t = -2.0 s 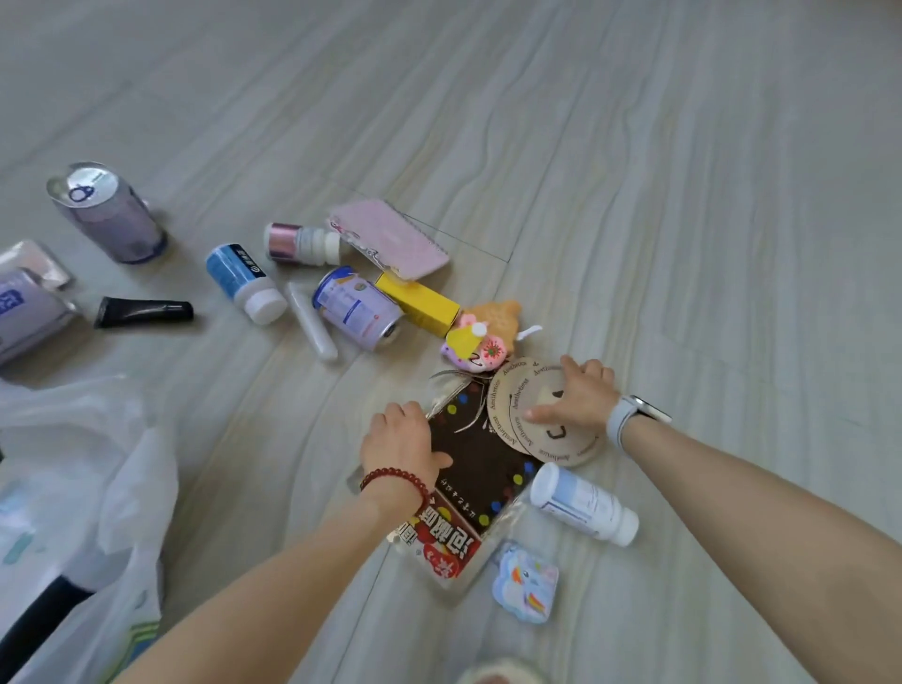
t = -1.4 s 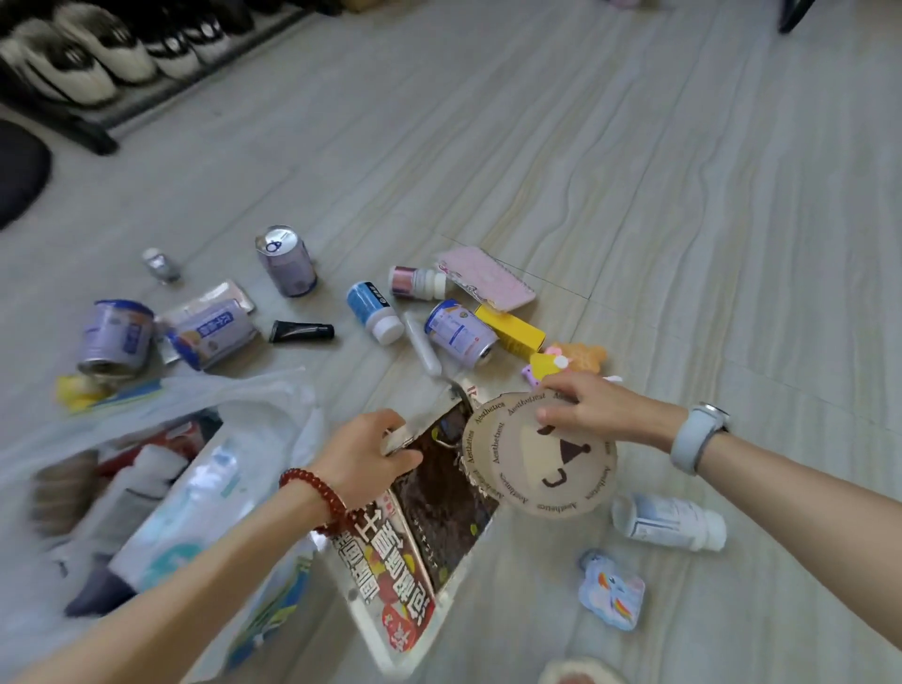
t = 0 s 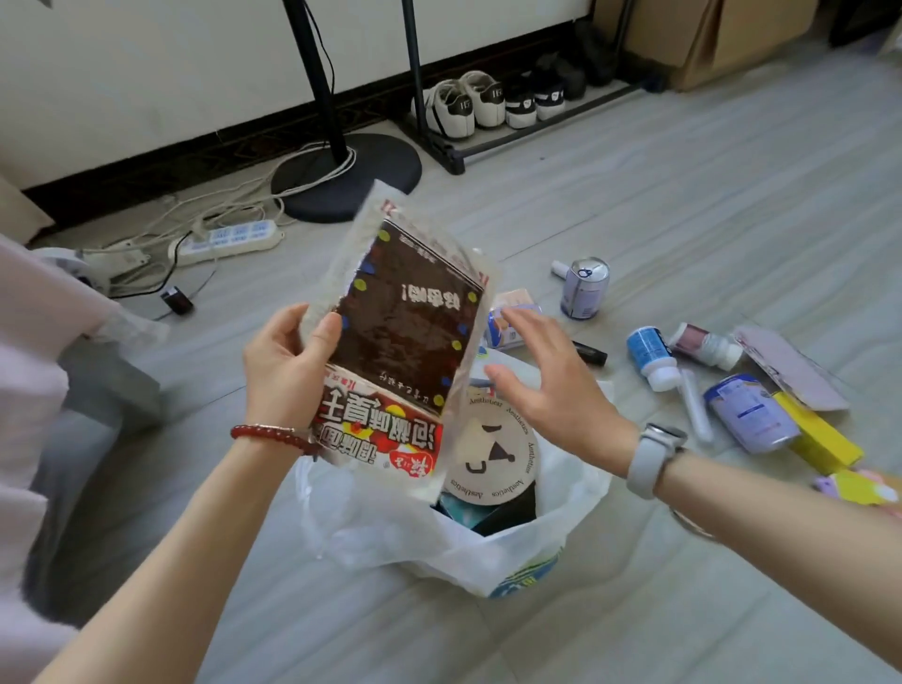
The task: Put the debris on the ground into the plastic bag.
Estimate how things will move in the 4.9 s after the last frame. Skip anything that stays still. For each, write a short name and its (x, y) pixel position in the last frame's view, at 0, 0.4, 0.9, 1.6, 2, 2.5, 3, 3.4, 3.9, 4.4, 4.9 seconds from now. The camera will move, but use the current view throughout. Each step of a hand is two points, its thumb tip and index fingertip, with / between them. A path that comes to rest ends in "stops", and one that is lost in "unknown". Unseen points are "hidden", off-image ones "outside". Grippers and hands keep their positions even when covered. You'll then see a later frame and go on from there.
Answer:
brown and red snack packet: (402, 346) (471, 324) (508, 346) (451, 422) (431, 447) (430, 456) (435, 465) stops
white plastic bag: (451, 508) (451, 508) (451, 508) (456, 470) (455, 461) (467, 464) (441, 460) stops
metal cuticle nippers: (691, 526) (691, 526) (691, 526) (691, 526) (691, 526) (691, 526) (691, 526) (691, 526) (756, 515) (524, 410) hidden
ice-cream-shaped toy: (863, 491) (863, 491) (863, 491) (863, 491) (863, 491) (863, 491) (863, 491) (850, 505) (810, 505) (630, 395) (472, 433)
left hand: (338, 309)/(336, 306) (430, 305)/(414, 293) (371, 348)/(326, 343) (334, 399)/(336, 391) (327, 374)/(333, 369) (362, 369)/(357, 366) (622, 378)/(610, 337) (724, 540)/(758, 493) (747, 540)/(743, 504) (517, 428)/(514, 392) (434, 342)/(427, 341)
right hand: (484, 361)/(500, 300) (457, 400)/(481, 306) (570, 331)/(553, 316) (491, 388)/(486, 357) (456, 423)/(440, 386) (448, 432)/(435, 387) (707, 418)/(688, 396) (841, 513)/(861, 476) (813, 521)/(830, 468) (630, 422)/(645, 356) (487, 459)/(481, 371)

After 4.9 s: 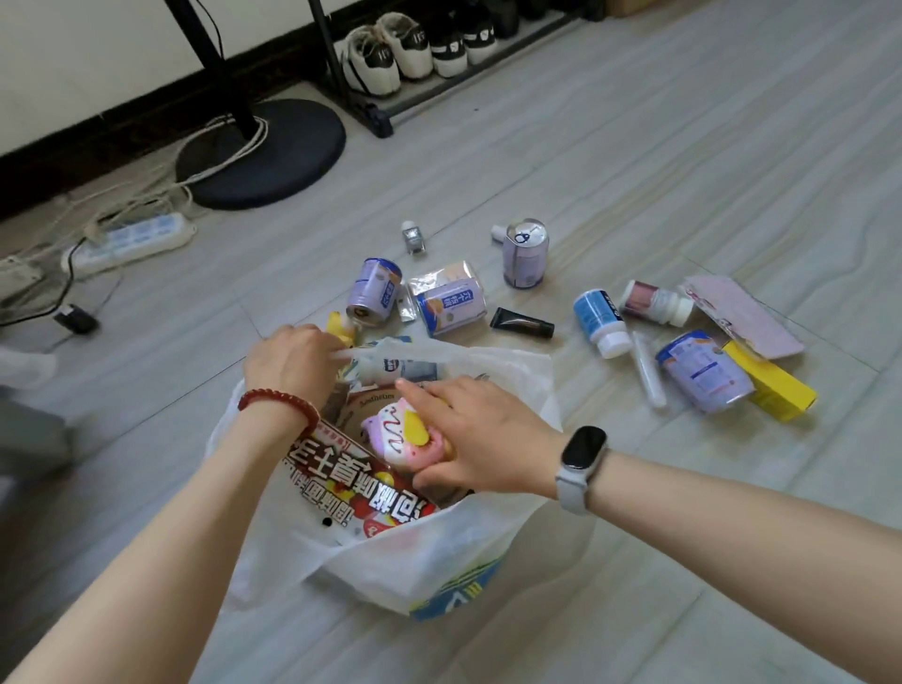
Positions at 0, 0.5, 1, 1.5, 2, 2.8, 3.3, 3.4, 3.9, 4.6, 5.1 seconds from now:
white plastic bag: (388, 487) (388, 487) (388, 487) (388, 487) (388, 487) (388, 487) (393, 465) (389, 467) (416, 433) (429, 471) (432, 477)
ice-cream-shaped toy: (409, 434) (412, 362) (427, 361) stops
small blue unicorn case: outside outside outside outside (736, 481) (377, 373) (349, 389) (349, 389) (349, 389) (349, 389) hidden
white bottle with pale blue label: outside outside outside outside (780, 456) (444, 392) (460, 386) stops
left hand: (347, 343)/(343, 342) (368, 332)/(361, 321) (773, 503)/(752, 467) outside (701, 514)/(695, 424) (386, 375)/(345, 320) (341, 364)/(291, 342) (334, 367)/(295, 348) (294, 329)/(303, 314) (300, 302)/(308, 302) (389, 324)/(383, 337)
right hand: (412, 473)/(397, 372) (461, 416)/(437, 384) (842, 531)/(825, 491) outside (765, 485)/(782, 430) (453, 424)/(459, 357) (485, 367)/(520, 355) (484, 367)/(489, 390) (573, 260)/(567, 285) (559, 294)/(552, 314) (610, 345)/(612, 346)

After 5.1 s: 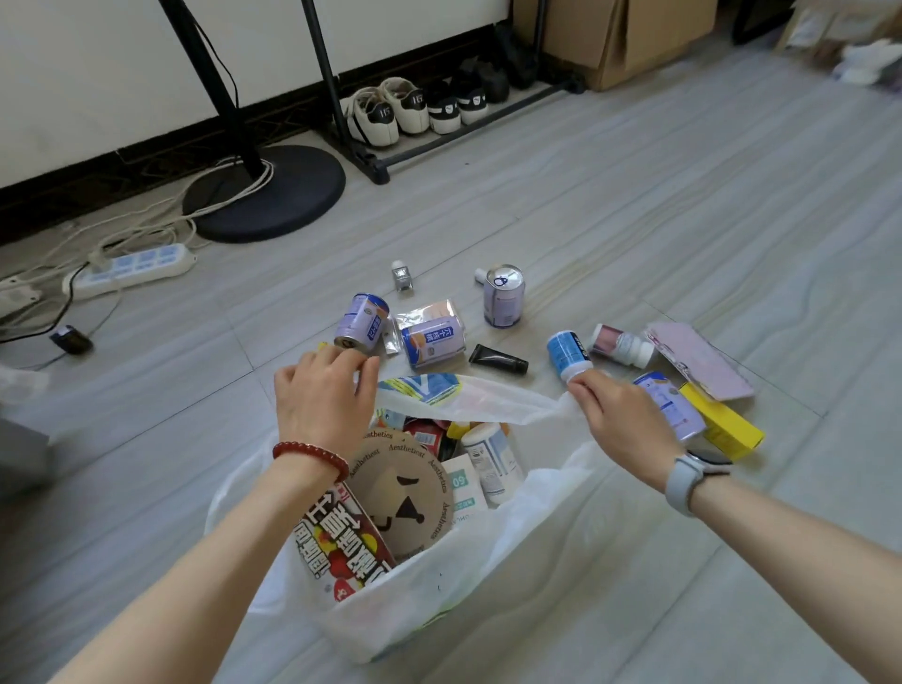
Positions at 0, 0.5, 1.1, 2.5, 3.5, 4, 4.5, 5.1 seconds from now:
white plastic bag: (409, 508) (345, 493) (345, 493) (404, 515) (380, 489) stops
blue bottle with white cap: (569, 355) (569, 355) (569, 350) (437, 426) stops
purple drink can: (671, 405) (671, 405) (647, 406) (472, 445) hidden hidden (388, 401) (388, 401)
black cosmetic tube: (499, 360) (499, 360) (499, 360) (499, 360) (499, 360) (516, 369) (549, 332) (445, 524)
translucent white tube: (607, 407) (607, 407) (607, 407) (607, 407) (578, 402) (578, 401) (596, 398) (497, 476)
left hand: (371, 355)/(365, 367) (557, 374)/(550, 358) (593, 366)/(554, 342) (399, 335)/(395, 339) (486, 311)/(460, 319) (501, 364)/(510, 355) (561, 332)/(555, 309) (428, 538)/(422, 521)
right hand: (572, 382)/(574, 383) (653, 390)/(653, 390) (639, 453)/(671, 412) (472, 481)/(478, 408) (572, 412)/(595, 408) (582, 412)/(594, 409) (593, 407)/(595, 404) (525, 485)/(501, 451)

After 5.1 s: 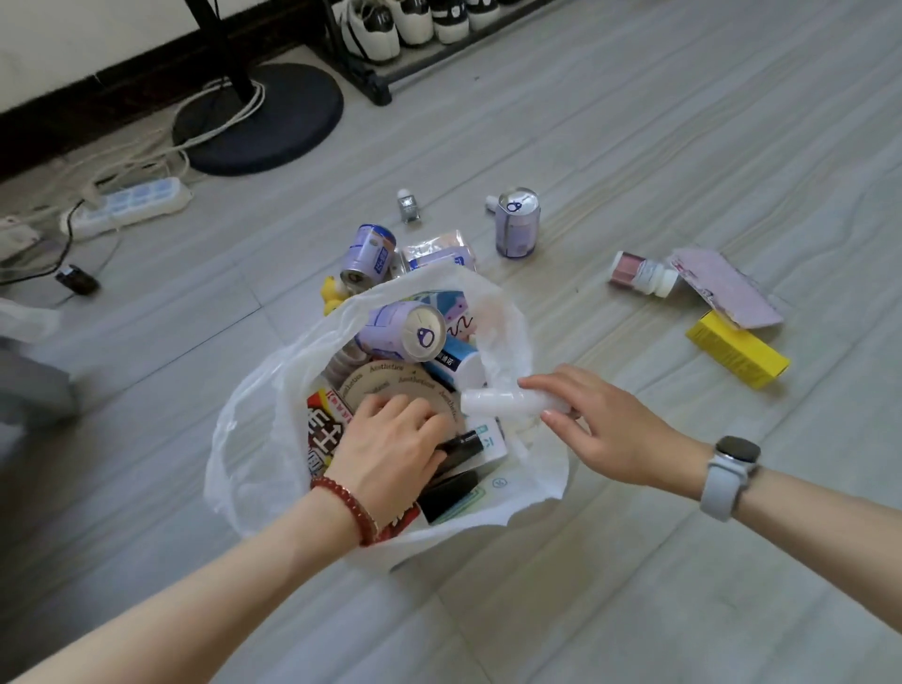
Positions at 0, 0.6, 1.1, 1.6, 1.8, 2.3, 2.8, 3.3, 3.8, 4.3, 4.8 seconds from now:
white plastic bag: (388, 416) (383, 409) (357, 390) (369, 414) stops
black cosmetic tube: (458, 450) (436, 465) (436, 465) (436, 465) (436, 465) (436, 465) (436, 465) (436, 465) (436, 465) hidden hidden
white bottle with pink label: (643, 274) (643, 274) (643, 274) (643, 274) (643, 274) (641, 289) (621, 230) (434, 416) (421, 456) stops
yellow box: (737, 350) (737, 350) (737, 350) (737, 350) (718, 341) (708, 356) (644, 340) (498, 318) (420, 399) (421, 417) (421, 417)
pink spiral notebook: (726, 288) (726, 288) (726, 288) (726, 288) (726, 288) (726, 288) (726, 288) (726, 288) (726, 288) (726, 288) (683, 290)
left hand: (442, 463)/(435, 446) (491, 497)/(477, 514) (402, 391)/(402, 397) (555, 295)/(549, 285) (623, 292)/(626, 264) (639, 296)/(636, 269) (641, 250)/(616, 209) (416, 476)/(406, 415) (407, 384)/(393, 363) (570, 246)/(563, 214) (536, 233)/(529, 190)
right hand: (540, 409)/(514, 378) (511, 447)/(487, 412) (494, 436)/(500, 448) (664, 344)/(656, 325) (718, 354)/(761, 325) (716, 409)/(745, 373) (656, 353)/(672, 334) (514, 343)/(521, 307) (449, 410)/(440, 378) (687, 302)/(702, 291) (657, 298)/(732, 283)

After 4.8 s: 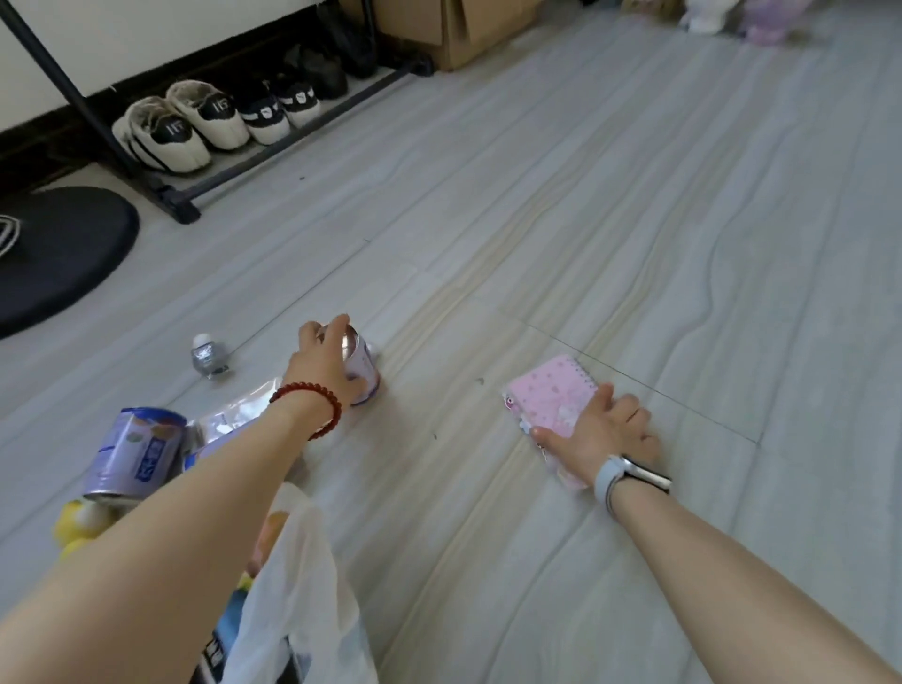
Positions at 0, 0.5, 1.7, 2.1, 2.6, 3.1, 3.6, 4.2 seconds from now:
white plastic bag: (289, 599) (289, 599) (289, 599) outside outside outside outside outside
pink spiral notebook: (558, 412) (500, 450) (346, 608) outside outside stops
purple drink can: (352, 364) (328, 355) (230, 683) outside stops
left hand: (365, 376)/(347, 321) (341, 377)/(306, 302) outside/(145, 639) outside outside outside outside outside
right hand: (531, 426)/(611, 388) (500, 450)/(553, 417) (372, 567)/(371, 530) outside/(168, 606) (241, 659)/(243, 561) (236, 617)/(250, 604) (115, 587)/(123, 537) (152, 673)/(232, 551)

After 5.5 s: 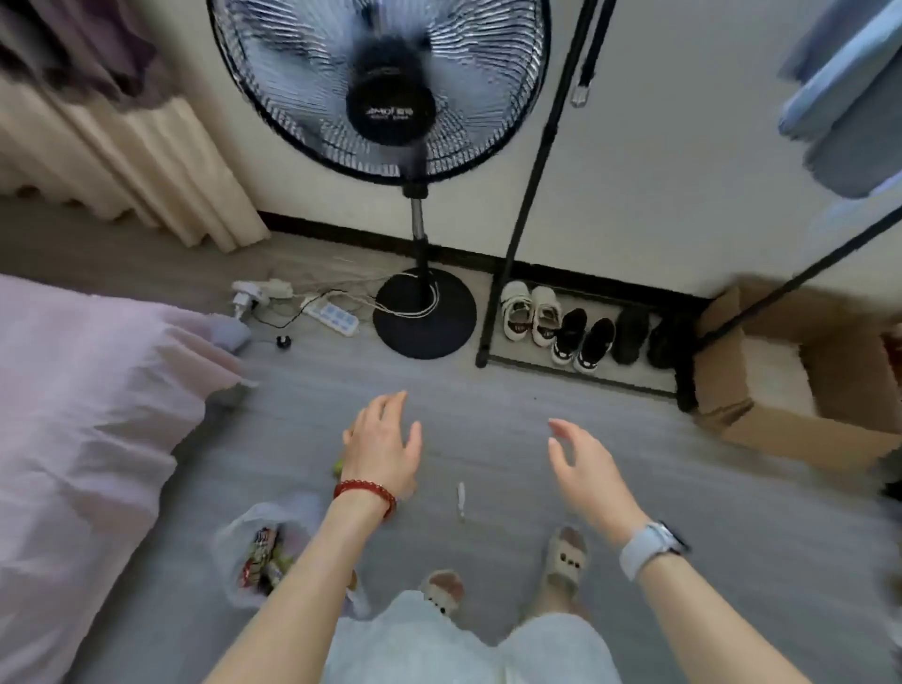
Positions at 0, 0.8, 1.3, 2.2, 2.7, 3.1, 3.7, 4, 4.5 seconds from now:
white plastic bag: (275, 553) (275, 553) (275, 553) (275, 553) (275, 553) (288, 551) (300, 555) stops
purple drink can: (381, 499) (381, 499) (381, 499) (371, 496) (291, 550) (315, 579) (325, 567) stops
small white applicator tube: (461, 499) (461, 499) (461, 499) (396, 516) (309, 570) hidden hidden hidden hidden
left hand: (414, 418)/(400, 389) (324, 586)/(295, 600) (415, 511)/(403, 517) (402, 519)/(400, 521) (314, 565)/(310, 576) (325, 603)/(320, 627) (318, 602)/(315, 605) (335, 563)/(317, 584) (401, 478)/(375, 491)
right hand: (550, 437)/(549, 417) (361, 464)/(349, 470) (388, 476)/(375, 486) (382, 496)/(359, 502) (292, 558)/(269, 544) (312, 587)/(295, 584) (336, 545)/(329, 555) (346, 527)/(335, 542) (368, 473)/(347, 454)

